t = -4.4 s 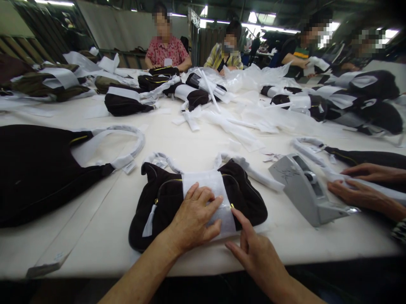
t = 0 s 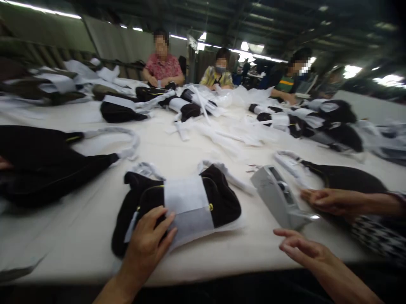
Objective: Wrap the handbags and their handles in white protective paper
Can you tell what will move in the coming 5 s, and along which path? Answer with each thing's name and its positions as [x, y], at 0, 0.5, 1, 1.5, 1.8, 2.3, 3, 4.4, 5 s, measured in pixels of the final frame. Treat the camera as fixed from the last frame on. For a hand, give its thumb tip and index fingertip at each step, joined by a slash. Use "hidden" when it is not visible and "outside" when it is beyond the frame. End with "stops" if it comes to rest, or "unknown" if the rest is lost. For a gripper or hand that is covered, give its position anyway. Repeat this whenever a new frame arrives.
black handbag with white paper band: [180, 207] [180, 207] [180, 207] [180, 207] [180, 207] [180, 207] [180, 207] [182, 216] [183, 206]
small piece of white protective paper: hidden hidden hidden hidden hidden hidden hidden [244, 195] [255, 223]
strip of clear tape: hidden [165, 225] [164, 210] [165, 215] [166, 217] [165, 226] [170, 229] hidden hidden
left hand: [169, 232]/[173, 219] [164, 236]/[167, 222] [162, 235]/[165, 222] [164, 236]/[169, 224] [165, 235]/[167, 229] [159, 228]/[166, 211] [167, 228]/[174, 218] [136, 236]/[141, 217] [163, 226]/[179, 209]
right hand: [280, 248]/[280, 255] [165, 228]/[170, 222] [164, 210]/[170, 206] [161, 211]/[173, 210] [166, 217]/[176, 211] [164, 226]/[178, 223] [182, 250]/[169, 238] [208, 259]/[201, 259] [254, 228]/[248, 223]

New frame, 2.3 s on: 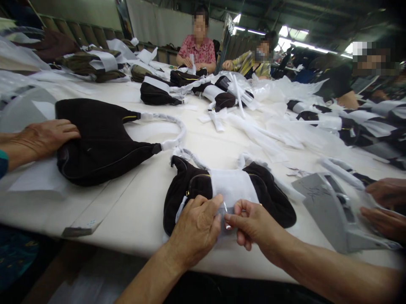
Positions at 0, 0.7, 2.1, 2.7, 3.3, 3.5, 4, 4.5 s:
black handbag with white paper band: [227, 200] [227, 200] [248, 210] [239, 198] [253, 196] [252, 198] [255, 190] [243, 184]
small piece of white protective paper: hidden hidden [319, 201] [322, 235] [296, 233] [292, 233] [293, 213] [273, 213]
left hand: [219, 216]/[225, 200] [223, 217]/[229, 208] [205, 220]/[210, 202] [219, 214]/[235, 200] [298, 232]/[289, 221] [283, 222]/[281, 211] [291, 202]/[284, 196] [271, 202]/[263, 200]
right hand: [224, 215]/[238, 216] [239, 243]/[225, 227] [284, 263]/[274, 261] [323, 240]/[310, 232] [307, 258]/[301, 227] [310, 256]/[299, 224] [307, 235]/[293, 220] [292, 233]/[271, 216]

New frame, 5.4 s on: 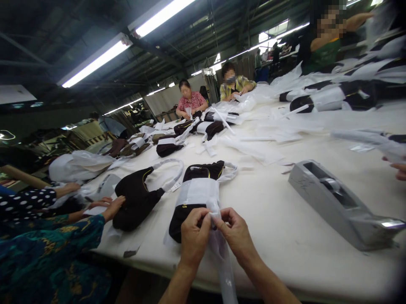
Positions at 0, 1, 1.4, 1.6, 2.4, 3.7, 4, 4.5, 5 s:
small piece of white protective paper: [214, 216] [215, 217] [213, 222] [211, 221] [214, 228] [214, 230] [209, 229] stops
left hand: [210, 215]/[213, 216] [215, 219]/[214, 225] [211, 223]/[211, 227] [208, 222]/[210, 225] [214, 231]/[214, 237] [210, 224]/[213, 231] [201, 236]/[205, 238] [204, 236]/[206, 227] [202, 232]/[206, 233]
right hand: [217, 216]/[219, 220] [221, 224]/[221, 226] [216, 226]/[215, 232] [214, 227]/[212, 231] [218, 233]/[215, 229] [220, 241]/[214, 241] [218, 234]/[218, 218] [212, 233]/[212, 218] [210, 238]/[206, 220]

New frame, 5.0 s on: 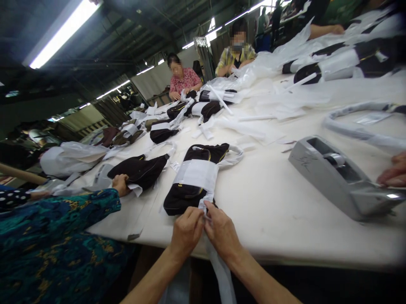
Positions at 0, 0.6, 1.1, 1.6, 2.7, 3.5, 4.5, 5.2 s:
black handbag with white paper band: [195, 178] [194, 177] [194, 180] [192, 181] [189, 185] [186, 185] [187, 181] [180, 186]
small piece of white protective paper: [205, 211] [214, 217] [260, 191] stops
left hand: [200, 215]/[203, 215] [202, 229]/[205, 227] [210, 234]/[208, 222] [216, 249]/[212, 245] [216, 243]/[221, 241] [216, 236]/[223, 234] [221, 221]/[224, 220] [206, 209]/[202, 194]
right hand: [208, 219]/[204, 202] [217, 210]/[216, 203] [273, 181]/[273, 176] [217, 225]/[216, 226] [222, 249]/[223, 240] [225, 212]/[224, 211] [233, 209]/[232, 200] [210, 213]/[204, 202]

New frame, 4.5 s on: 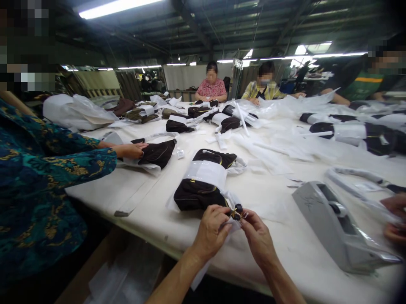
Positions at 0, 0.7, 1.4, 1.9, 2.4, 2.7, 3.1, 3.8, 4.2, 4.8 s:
left hand: [229, 227]/[233, 226] [221, 210]/[218, 195] [221, 215]/[221, 205] [215, 217]/[217, 207] [224, 219]/[223, 206] [224, 220]/[224, 208] [224, 219]/[227, 210] [226, 219]/[229, 208] [227, 215]/[230, 210] [228, 218]/[232, 211]
right hand: [242, 219]/[240, 211] [227, 214]/[221, 203] [226, 218]/[223, 215] [230, 216]/[226, 214] [230, 221]/[229, 219] [228, 225]/[225, 222] [234, 210]/[230, 216] [232, 221]/[227, 211] [234, 218]/[233, 213] [238, 220]/[234, 216]

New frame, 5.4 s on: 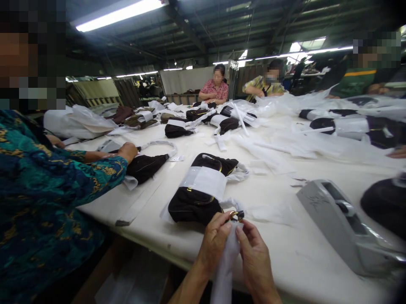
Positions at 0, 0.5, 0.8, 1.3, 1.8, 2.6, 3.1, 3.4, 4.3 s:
small piece of white protective paper: [271, 213] [271, 213] [271, 213] [271, 213] [271, 213] [284, 216] [271, 207] [257, 215] [242, 213]
left hand: [230, 223]/[236, 212] [230, 228]/[234, 215] [234, 223]/[234, 210] [235, 228]/[234, 217] [236, 226]/[234, 218] [234, 218]/[231, 210] [233, 219]/[231, 210] [233, 219]/[232, 210] [233, 219]/[221, 206]
right hand: [238, 229]/[239, 220] [252, 216]/[239, 216] [240, 209]/[233, 211] [250, 198]/[235, 215] [236, 191]/[224, 200] [284, 206]/[277, 202] [277, 205]/[278, 202] [252, 211]/[253, 208] [242, 212]/[241, 202]

